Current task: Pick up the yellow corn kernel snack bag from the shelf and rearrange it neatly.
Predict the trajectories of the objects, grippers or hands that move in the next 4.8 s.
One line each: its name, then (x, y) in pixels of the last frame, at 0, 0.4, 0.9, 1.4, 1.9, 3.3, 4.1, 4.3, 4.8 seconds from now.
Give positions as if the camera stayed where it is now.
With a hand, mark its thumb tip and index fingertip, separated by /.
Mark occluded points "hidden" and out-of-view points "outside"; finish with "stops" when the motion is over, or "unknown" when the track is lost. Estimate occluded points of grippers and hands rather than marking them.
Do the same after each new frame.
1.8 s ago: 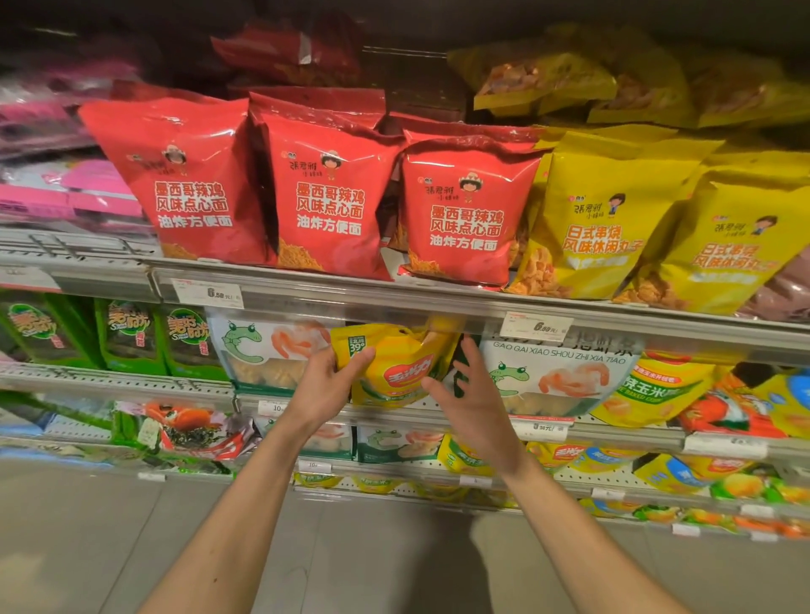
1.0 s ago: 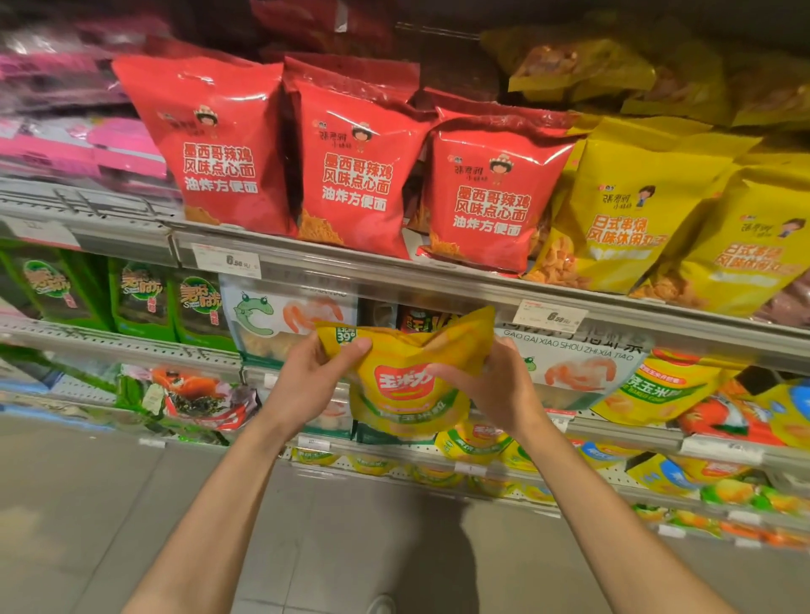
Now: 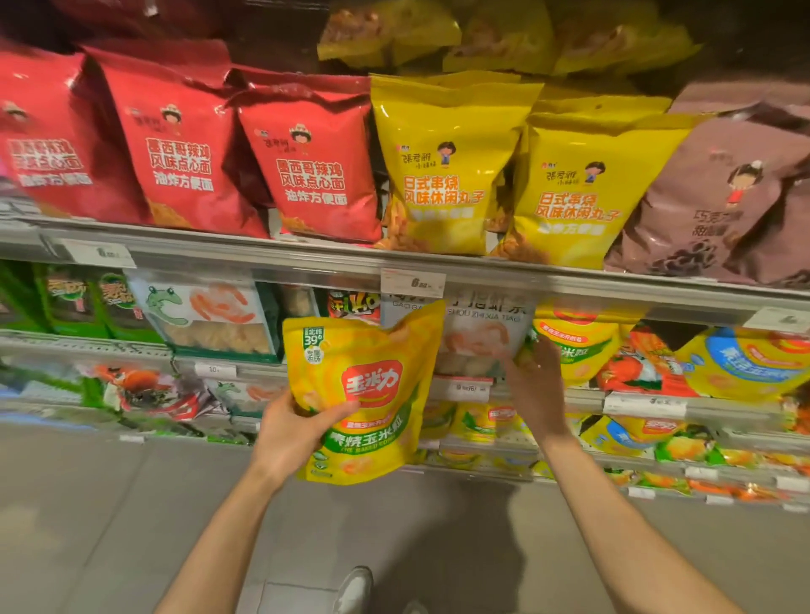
yellow corn snack bag with green band: (363, 395) (305, 392) (201, 382) (208, 385) (342, 408) (465, 340) (459, 329) stops
white and teal shrimp stick bag: (466, 332) (432, 328) (339, 323) (343, 323) (318, 325) stops
left hand: (355, 408)/(339, 383) (294, 400)/(281, 379) (185, 393)/(175, 371) (193, 396)/(190, 370) (323, 405)/(326, 380) (462, 347)/(432, 324) (447, 350)/(417, 329) (450, 355)/(416, 332) (442, 350)/(413, 322)
right hand: (496, 345)/(509, 327) (455, 339)/(459, 330) (361, 320)/(358, 315) (379, 331)/(372, 326) (397, 389)/(392, 391) (484, 351)/(500, 338) (473, 353)/(491, 342) (473, 352)/(491, 341) (476, 344)/(483, 341)

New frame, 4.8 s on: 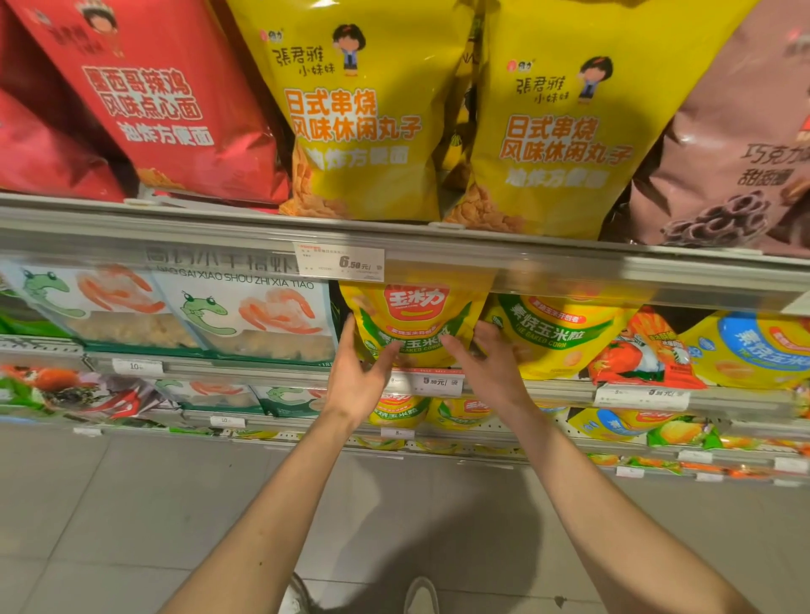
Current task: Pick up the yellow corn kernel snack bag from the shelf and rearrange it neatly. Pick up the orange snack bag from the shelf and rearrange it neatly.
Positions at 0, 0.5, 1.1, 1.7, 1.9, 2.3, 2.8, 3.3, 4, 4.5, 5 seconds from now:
yellow corn snack bag with green band: (414, 317) (398, 323) stops
red tomato potato snack bag: (648, 352) (648, 352) (648, 352) (648, 352) (648, 352) (648, 352) (646, 350) (667, 365) (735, 449) outside outside
left hand: (399, 341)/(366, 307) (374, 378)/(364, 357) (441, 404)/(444, 388) (694, 393)/(669, 376) (720, 389)/(709, 378) (651, 378)/(642, 373) (632, 371)/(608, 356) (656, 367)/(651, 381) (739, 454)/(703, 419) outside outside
right hand: (442, 334)/(452, 327) (481, 363)/(483, 356) (607, 454)/(603, 461) outside outside (758, 395)/(744, 397) (685, 352)/(695, 355) (710, 364)/(710, 368) outside/(793, 432) outside outside

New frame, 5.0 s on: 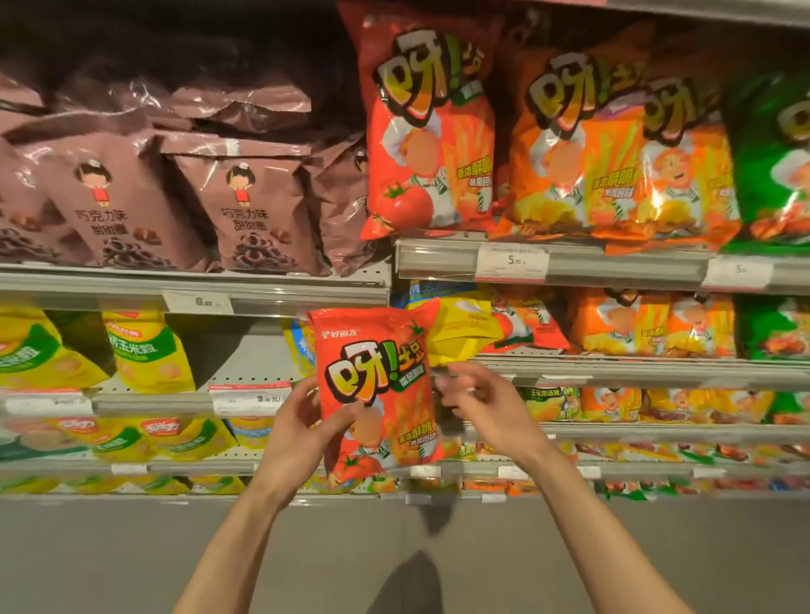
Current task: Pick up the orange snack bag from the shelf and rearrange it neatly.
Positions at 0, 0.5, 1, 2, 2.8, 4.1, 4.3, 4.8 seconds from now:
red tomato potato snack bag: (377, 392) (361, 387) (367, 396) (452, 356) (442, 333) (426, 318) (427, 318) (417, 324)
yellow corn snack bag with blue band: (456, 323) (444, 324) (453, 325) (569, 357) (565, 355) (556, 357) (548, 357) (529, 380)
left hand: (359, 407)/(346, 383) (344, 397)/(329, 371) (344, 395)/(335, 373) (437, 338)/(427, 340) (463, 370)/(420, 301) (446, 357)/(434, 326) (441, 350)/(435, 317) (522, 384)/(514, 376)
right hand: (439, 380)/(444, 372) (451, 299)/(462, 322) (461, 325)/(471, 314) (624, 379)/(616, 349) (611, 376)/(607, 352) (603, 381)/(599, 361) (595, 379)/(598, 361) (584, 432)/(579, 396)

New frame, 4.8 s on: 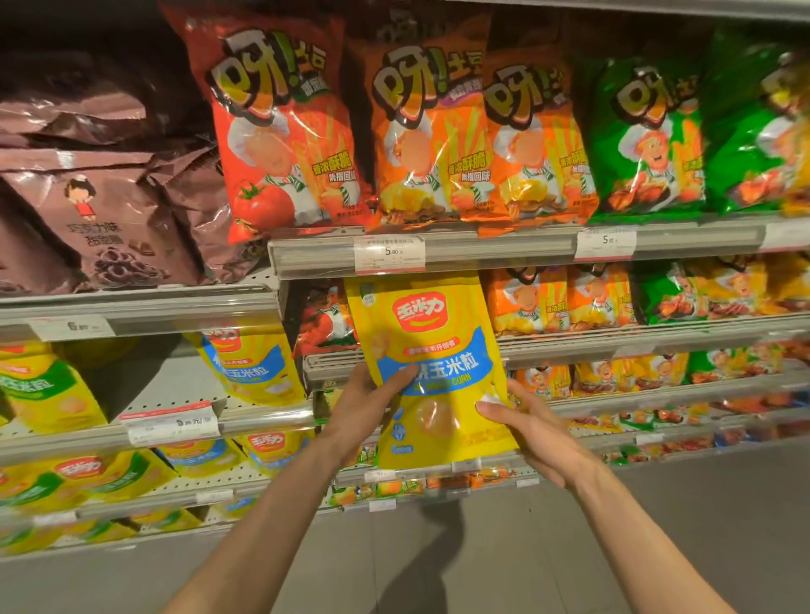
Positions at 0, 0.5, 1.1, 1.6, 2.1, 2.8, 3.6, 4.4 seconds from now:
yellow corn snack bag with blue band: (430, 367) (397, 419) (177, 474) (94, 457) (110, 416) (133, 405) (129, 398) (115, 386)
yellow corn snack bag with green band: (44, 385) (44, 385) (44, 385) (44, 385) (44, 385) (45, 382) (34, 381) (28, 384)
left hand: (414, 371)/(411, 365) (382, 461)/(359, 427) (150, 525)/(138, 478) (73, 495)/(58, 466) (61, 423)/(67, 404) (77, 371)/(19, 340) (48, 363)/outside (34, 389)/(5, 379)
right hand: (478, 411)/(480, 377) (428, 448)/(421, 437) (205, 514)/(219, 490) (116, 478)/(140, 448) (132, 433)/(157, 407) (153, 413)/(173, 390) (147, 406)/(168, 382) (137, 382)/(150, 362)

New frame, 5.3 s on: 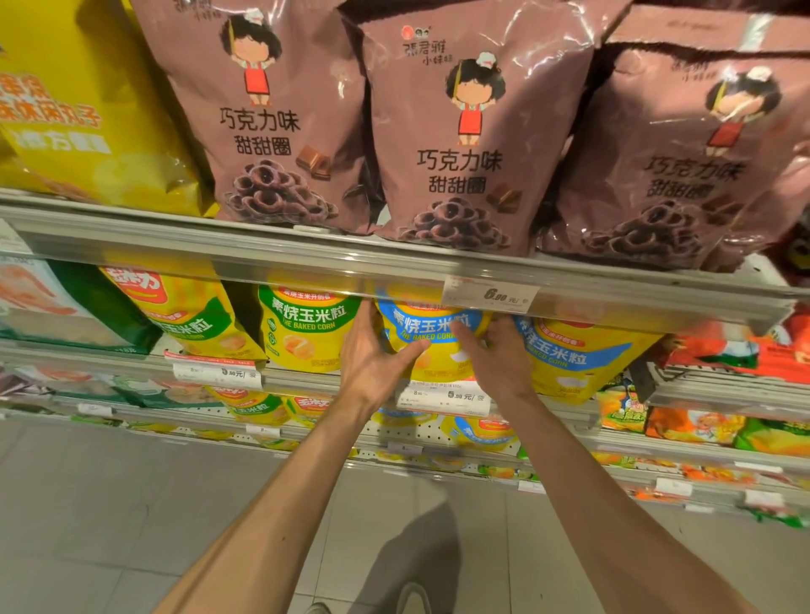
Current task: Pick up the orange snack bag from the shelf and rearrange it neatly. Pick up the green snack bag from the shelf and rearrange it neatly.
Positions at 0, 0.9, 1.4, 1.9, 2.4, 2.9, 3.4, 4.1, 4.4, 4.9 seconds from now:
left hand: (432, 341)/(386, 298) (425, 371)/(383, 324) (417, 373)/(377, 324) (388, 375)/(368, 342) (419, 443)/(414, 418) (657, 485)/(671, 474) outside outside outside unknown
right hand: (456, 322)/(470, 311) (461, 354)/(475, 341) (465, 364)/(479, 344) (487, 373)/(498, 364) (596, 489)/(590, 480) outside outside outside outside unknown

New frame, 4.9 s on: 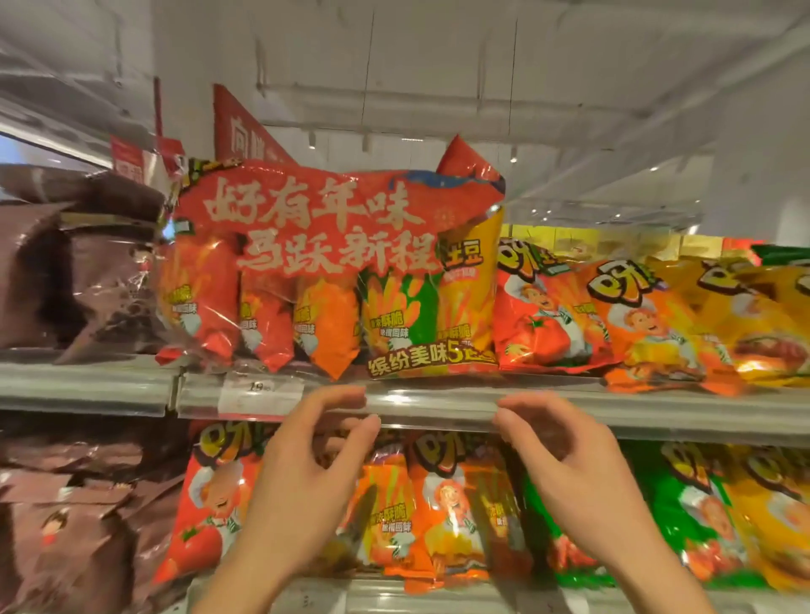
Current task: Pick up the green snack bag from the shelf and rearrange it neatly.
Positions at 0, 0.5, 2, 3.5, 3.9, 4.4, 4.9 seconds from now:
orange potato snack bag: (377, 506) (377, 506) (400, 584) (689, 383) (682, 375) (670, 374) (663, 376)
red tomato potato snack bag: (547, 310) (547, 310) (547, 310) (547, 310) (550, 306) (568, 269) (553, 283)
left hand: (372, 425)/(368, 400) (335, 477)/(324, 464) (359, 563)/(342, 509) (582, 335)/(512, 323) (574, 334)/(525, 319) (597, 326)/(545, 264) (587, 326)/(527, 269)
right hand: (501, 419)/(494, 415) (482, 396)/(480, 384) (422, 577)/(432, 542) (779, 368)/(726, 357) (761, 347)/(718, 355) (749, 346)/(702, 350) (745, 348)/(704, 346)

